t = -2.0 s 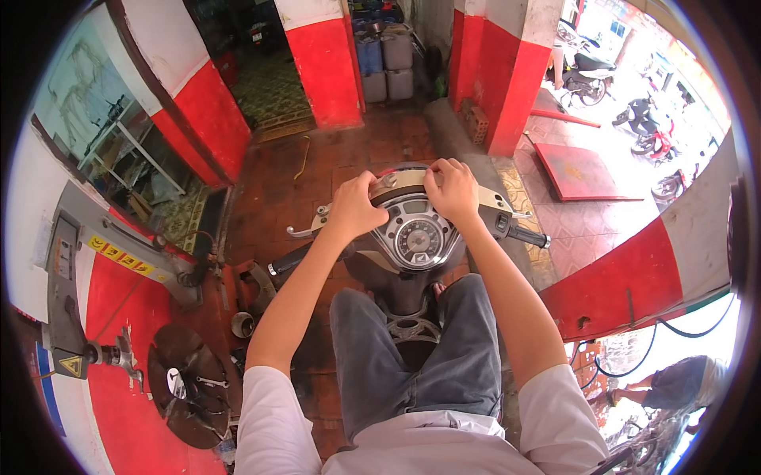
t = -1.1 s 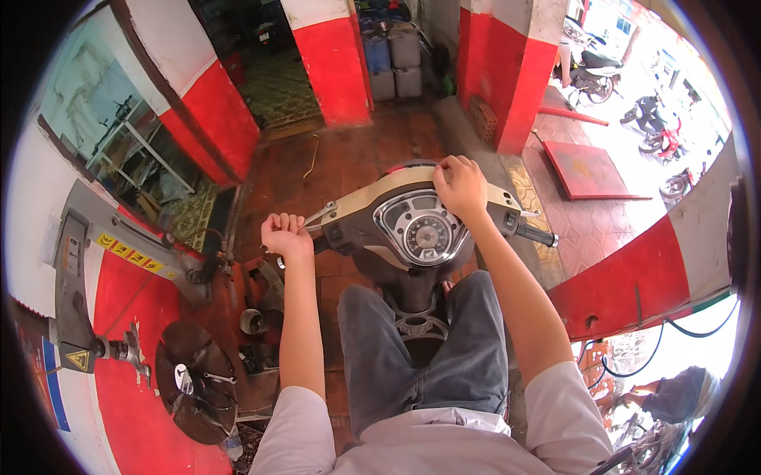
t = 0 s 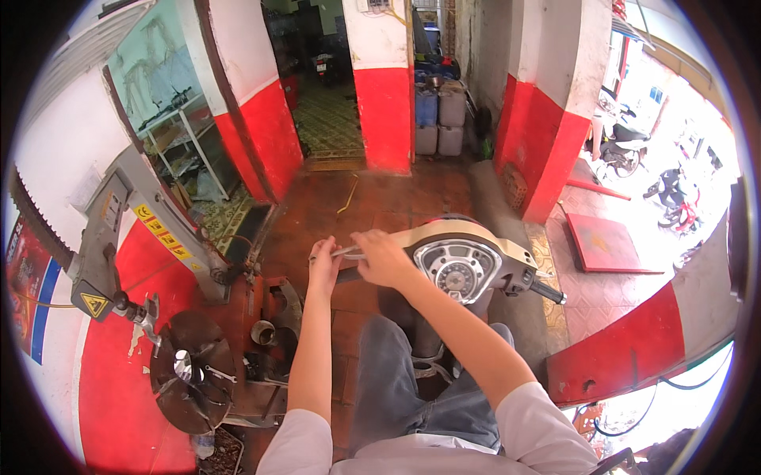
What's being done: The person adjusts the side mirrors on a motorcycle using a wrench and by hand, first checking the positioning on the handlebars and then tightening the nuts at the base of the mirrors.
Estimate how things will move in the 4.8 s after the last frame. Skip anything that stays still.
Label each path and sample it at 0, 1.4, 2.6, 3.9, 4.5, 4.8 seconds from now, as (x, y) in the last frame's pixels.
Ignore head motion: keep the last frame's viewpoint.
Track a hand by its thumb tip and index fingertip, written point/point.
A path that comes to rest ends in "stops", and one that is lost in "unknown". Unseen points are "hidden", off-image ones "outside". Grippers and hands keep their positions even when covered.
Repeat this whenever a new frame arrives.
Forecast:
silver combination wrench: (339, 253) (348, 252) (303, 399) (341, 346) (534, 304) (542, 313)
small metal mirror bolt: hidden hidden hidden (245, 336) (516, 243) (525, 253)
left hand: (328, 239)/(330, 244) (320, 270)/(333, 269) (226, 378)/(220, 377) (234, 342)/(243, 337) (516, 232)/(517, 233) (529, 247)/(525, 247)
right hand: (363, 259)/(357, 238) (334, 257)/(345, 254) (289, 396)/(286, 401) (333, 332)/(325, 344) (538, 285)/(538, 302) (547, 298)/(546, 313)

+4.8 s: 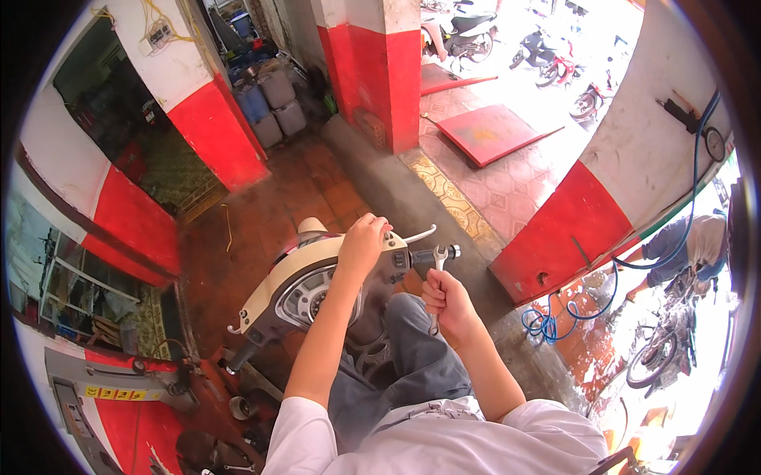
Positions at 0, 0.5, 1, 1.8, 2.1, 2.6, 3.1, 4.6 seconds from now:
silver combination wrench: (436, 291) (431, 259) (424, 257) (421, 250) (420, 248) (423, 256) (426, 261) (424, 237)
right hand: (433, 272)/(440, 289) (421, 241)/(416, 249) (409, 236)/(401, 231) (406, 239)/(398, 232) (404, 238)/(397, 233) (411, 237)/(401, 236) (419, 238)/(407, 237) (419, 237)/(419, 229)

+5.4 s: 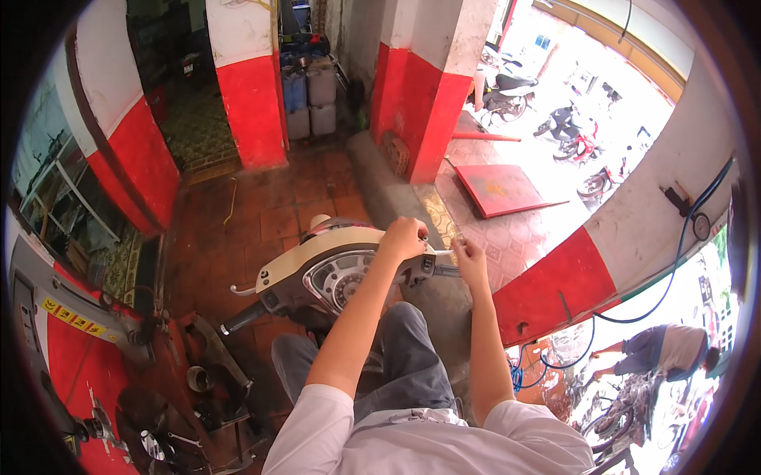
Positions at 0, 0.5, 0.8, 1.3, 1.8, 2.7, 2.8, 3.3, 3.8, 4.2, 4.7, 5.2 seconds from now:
silver combination wrench: (447, 252) (449, 235) (442, 231) (444, 245) (447, 258) (456, 238) (454, 237) (448, 241) (445, 259) (424, 260) (410, 216) (446, 257)
left hand: (422, 243)/(425, 232) (425, 246)/(426, 232) (425, 245)/(424, 232) (422, 243)/(422, 233) (421, 243)/(426, 232) (419, 243)/(420, 230) (422, 242)/(422, 229) (422, 246)/(424, 234) (418, 240)/(424, 234) (401, 221)/(409, 216) (303, 220)/(301, 228) (306, 219)/(305, 230)
right hand: (457, 241)/(454, 250) (467, 222)/(463, 233) (457, 216)/(455, 228) (464, 235)/(460, 246) (463, 255)/(455, 264) (476, 233)/(466, 227) (470, 231)/(462, 227) (467, 236)/(457, 237) (446, 263)/(444, 258) (410, 269)/(420, 265) (390, 192)/(399, 204) (449, 250)/(448, 269)

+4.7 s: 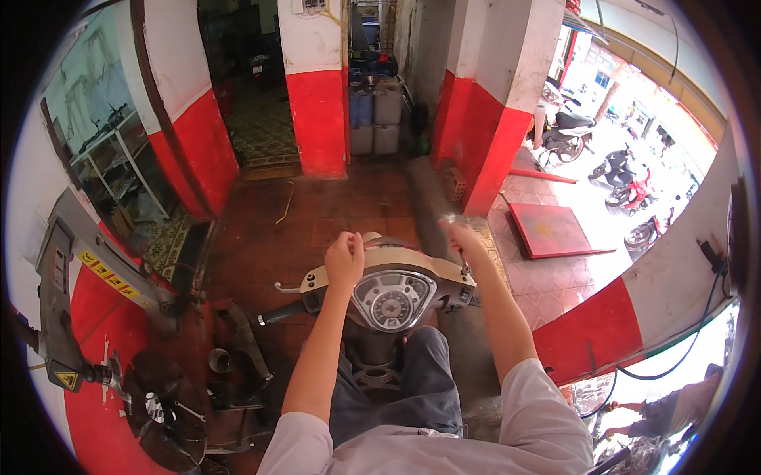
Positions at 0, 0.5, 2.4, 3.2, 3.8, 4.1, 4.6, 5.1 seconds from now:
silver combination wrench: (459, 247) (486, 291) (439, 261) (485, 292) (438, 265) (462, 249) (481, 296) (440, 271)
right hand: (444, 221)/(450, 234) (490, 285)/(485, 303) (416, 267)/(428, 259) (484, 285)/(481, 302) (414, 272)/(430, 267) (450, 218)/(452, 228) (485, 294)/(472, 299) (410, 282)/(429, 272)

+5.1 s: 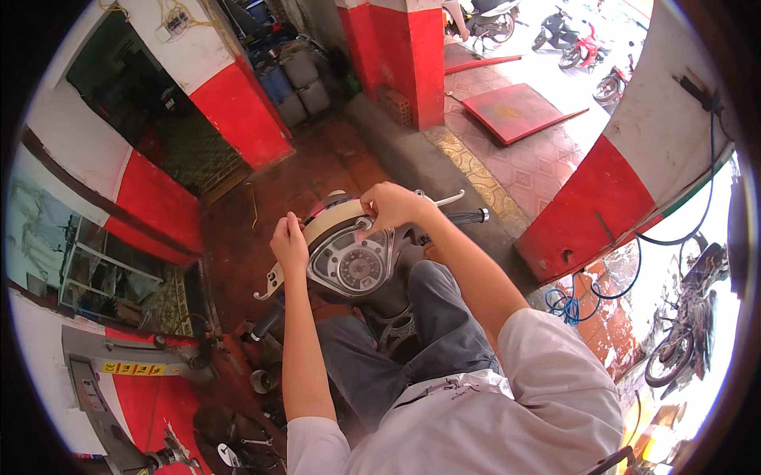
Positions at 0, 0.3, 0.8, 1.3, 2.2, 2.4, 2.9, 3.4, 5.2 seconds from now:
silver combination wrench: (390, 209) (381, 203) (418, 174) (440, 222) (388, 180) (422, 174) (443, 219) (387, 208) (452, 208)
right hand: (363, 236)/(379, 216) (361, 225)/(375, 212) (407, 143)/(423, 153) (422, 225)/(432, 233) (360, 173)/(369, 177) (404, 143)/(413, 151) (428, 221)/(439, 231) (354, 238)/(374, 212) (455, 192)/(455, 210)

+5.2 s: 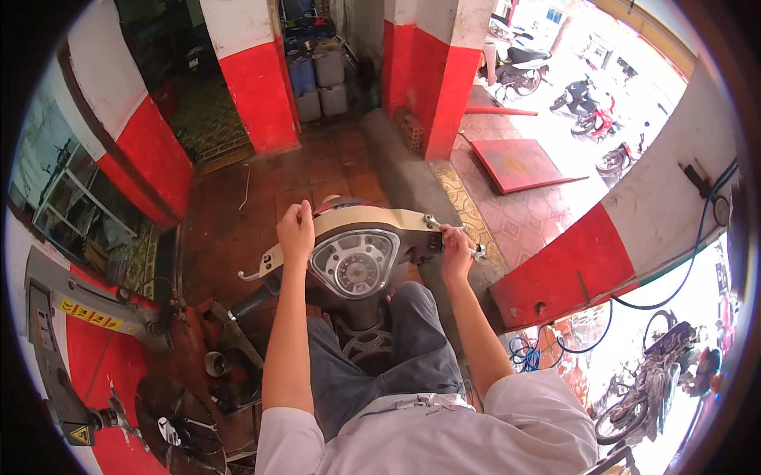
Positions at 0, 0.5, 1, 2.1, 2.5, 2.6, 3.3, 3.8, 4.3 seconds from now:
silver combination wrench: (454, 236) (452, 243) (450, 243) (461, 218) (457, 220) (456, 220) (455, 222) (392, 278) (276, 384)
left hand: (305, 201)/(307, 216) (306, 202)/(307, 216) (386, 235)/(375, 227) (425, 243)/(397, 218) (426, 244)/(399, 218) (426, 244)/(398, 218) (428, 247)/(400, 219) (380, 260)/(383, 252) (287, 413)/(296, 414)
right hand: (461, 223)/(457, 239) (450, 246)/(445, 245) (466, 250)/(453, 238) (451, 217)/(468, 230) (442, 220)/(463, 224) (441, 220)/(464, 225) (443, 223)/(463, 226) (398, 279)/(391, 297) (277, 365)/(271, 360)

